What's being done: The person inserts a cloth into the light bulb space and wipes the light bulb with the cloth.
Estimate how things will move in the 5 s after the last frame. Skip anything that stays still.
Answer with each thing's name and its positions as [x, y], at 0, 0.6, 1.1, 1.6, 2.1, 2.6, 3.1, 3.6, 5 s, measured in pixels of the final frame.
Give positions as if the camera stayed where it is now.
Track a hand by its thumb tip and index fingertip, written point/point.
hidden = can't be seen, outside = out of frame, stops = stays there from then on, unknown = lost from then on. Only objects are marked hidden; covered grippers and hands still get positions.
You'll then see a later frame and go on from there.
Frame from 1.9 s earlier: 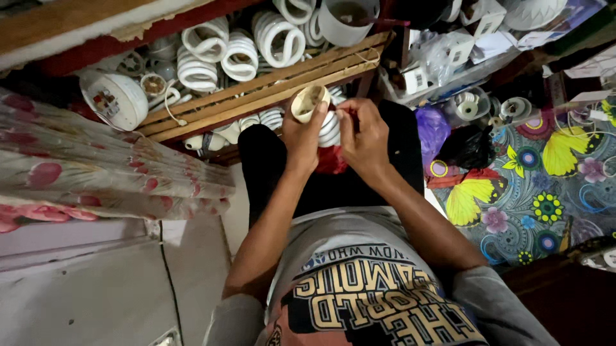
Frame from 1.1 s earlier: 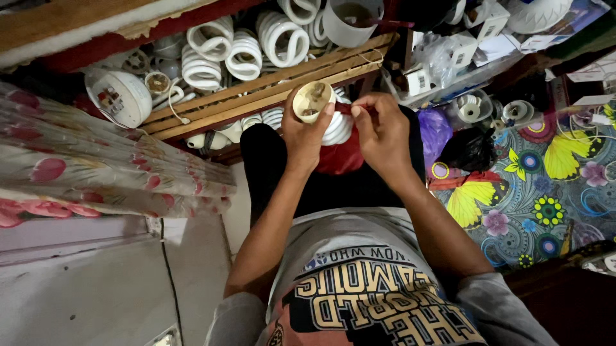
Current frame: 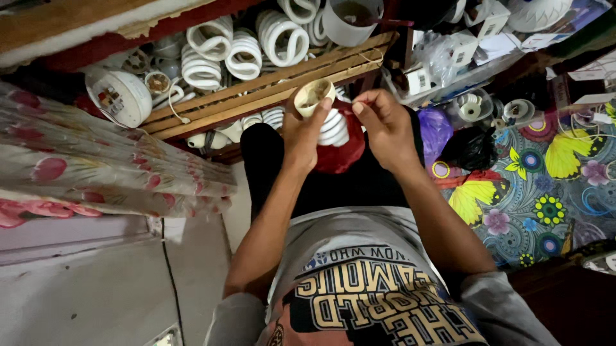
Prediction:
red cloth: [344, 147] [338, 148] [336, 146] [344, 150] [342, 150] [344, 152] [338, 154] [328, 160] [323, 167]
left hand: [332, 98]/[311, 82] [336, 100]/[308, 80] [333, 99]/[305, 77] [336, 104]/[310, 81] [339, 109]/[307, 76] [337, 106]/[311, 77] [333, 106]/[304, 80] [324, 115]/[303, 90] [322, 116]/[310, 92]
right hand: [360, 105]/[357, 101] [353, 120]/[355, 113] [341, 126]/[356, 114] [365, 107]/[356, 102] [347, 108]/[349, 104] [356, 115]/[360, 115] [340, 109]/[343, 103] [340, 114]/[335, 114] [330, 134]/[329, 135]

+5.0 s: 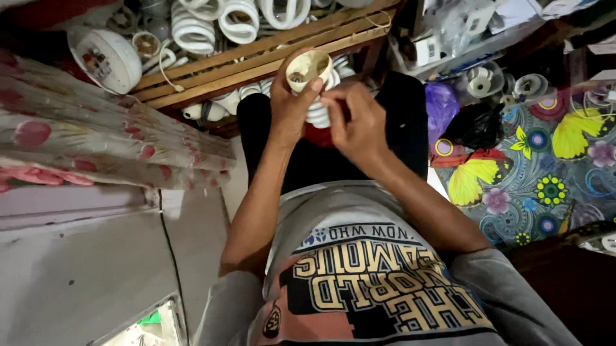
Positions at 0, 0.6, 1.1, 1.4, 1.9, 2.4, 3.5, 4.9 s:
white spiral light bulb with cream base: [315, 86] [312, 81] [317, 80] [315, 76] [320, 74] [331, 78] [318, 72] [320, 76]
red cloth: [321, 136] [320, 126] [325, 125] [322, 120] [324, 120] [336, 123] [324, 123] [328, 123]
left hand: [321, 80]/[308, 53] [320, 76]/[303, 49] [328, 80]/[306, 48] [324, 70]/[305, 45] [333, 72]/[308, 46] [344, 81]/[316, 48] [333, 67]/[308, 50] [331, 68]/[309, 47]
right hand: [329, 98]/[328, 100] [340, 73]/[334, 76] [346, 70]/[342, 70] [344, 73]/[338, 78] [350, 73]/[344, 76] [364, 62]/[358, 64] [336, 89]/[334, 89] [349, 56]/[347, 59]

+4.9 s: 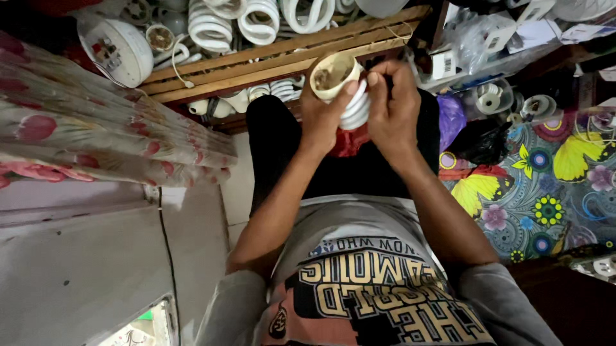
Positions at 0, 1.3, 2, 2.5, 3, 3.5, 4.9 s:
white spiral light bulb with cream base: [343, 89] [336, 83] [339, 76] [336, 82] [336, 75] [333, 74] [329, 64]
red cloth: [348, 140] [339, 138] [338, 141] [346, 138] [345, 135] [345, 130] [339, 127]
left hand: [355, 83]/[334, 59] [347, 75]/[328, 62] [349, 69]/[327, 55] [340, 77]/[320, 60] [339, 70]/[325, 46] [340, 69]/[332, 51] [343, 68]/[309, 45]
right hand: [378, 75]/[374, 77] [355, 110]/[347, 107] [353, 111]/[349, 116] [363, 99]/[359, 100] [375, 83]/[371, 84] [372, 84]/[369, 86] [351, 102]/[347, 101]

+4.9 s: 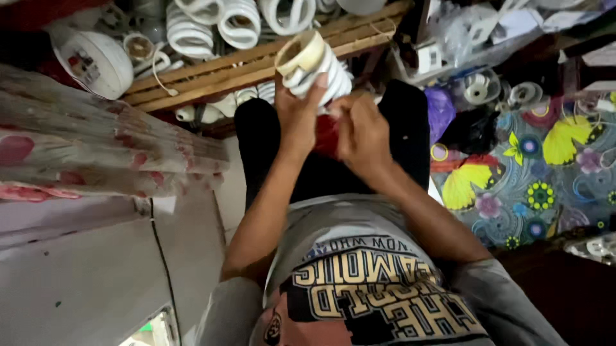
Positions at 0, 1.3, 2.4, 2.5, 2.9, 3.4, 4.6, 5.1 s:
white spiral light bulb with cream base: [314, 70] [317, 74] [327, 53] [326, 55] [323, 70] [324, 74] [332, 63] [325, 67]
red cloth: [327, 134] [338, 136] [337, 132] [338, 134] [339, 137] [335, 137] [342, 134] [342, 138]
left hand: [328, 74]/[294, 52] [316, 70]/[310, 50] [322, 54]/[326, 36] [326, 51]/[322, 34] [319, 47]/[322, 43] [313, 45]/[327, 60] [313, 52]/[333, 40] [308, 46]/[311, 39]
right hand: [338, 108]/[333, 107] [354, 101]/[354, 99] [358, 98]/[352, 106] [352, 107]/[343, 107] [358, 104]/[348, 110] [354, 109]/[342, 114] [360, 104]/[351, 101] [346, 109]/[350, 103]

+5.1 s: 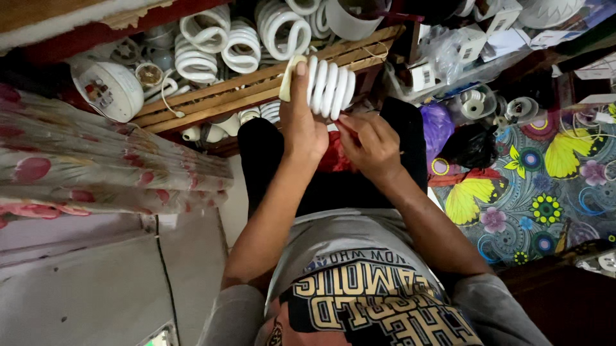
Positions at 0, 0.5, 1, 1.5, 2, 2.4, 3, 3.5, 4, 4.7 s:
white spiral light bulb with cream base: [319, 86] [317, 86] [320, 92] [319, 112] [326, 111] [324, 111] [333, 115] [335, 109] [328, 117] [338, 126]
red cloth: [336, 152] [336, 157] [338, 151] [338, 157] [337, 157] [336, 157] [343, 158] [338, 156] [336, 161] [354, 164]
left hand: [301, 68]/[305, 60] [328, 65]/[302, 64] [343, 81]/[302, 62] [334, 101]/[312, 88] [341, 117]/[314, 90] [342, 107]/[316, 87] [339, 108]/[318, 83] [340, 102]/[328, 82] [334, 110]/[316, 89] [349, 126]/[331, 95]
right hand: [339, 124]/[342, 118] [335, 128]/[338, 124] [365, 96]/[361, 92] [351, 119]/[352, 116] [357, 93]/[350, 95] [359, 104]/[357, 104] [368, 96]/[364, 95] [355, 113]/[358, 112] [347, 122]/[346, 123] [366, 96]/[365, 95]

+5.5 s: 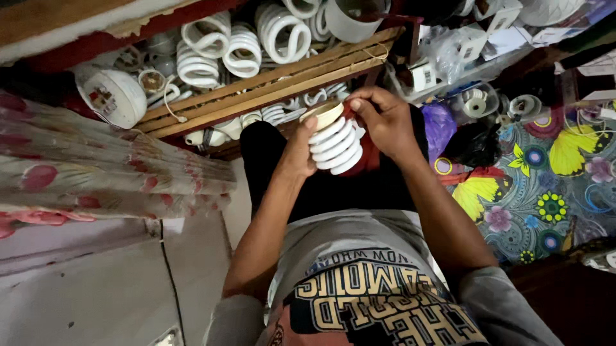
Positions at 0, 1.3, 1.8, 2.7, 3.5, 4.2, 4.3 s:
white spiral light bulb with cream base: [331, 136] [319, 116] [315, 106] [311, 106] [324, 108] [311, 113] [316, 113]
red cloth: [365, 149] [356, 132] [340, 119] [339, 124] [348, 134] [332, 132] [341, 137]
left hand: [320, 108]/[332, 122] [325, 108]/[304, 82] [329, 95]/[306, 79] [308, 96]/[297, 83] [332, 103]/[312, 81] [317, 110]/[302, 87] [321, 110]/[305, 85]
right hand: [353, 97]/[348, 96] [348, 134]/[366, 126] [344, 110]/[342, 95] [344, 130]/[346, 119] [353, 81]/[359, 57] [344, 103]/[338, 90] [339, 81]/[330, 86]

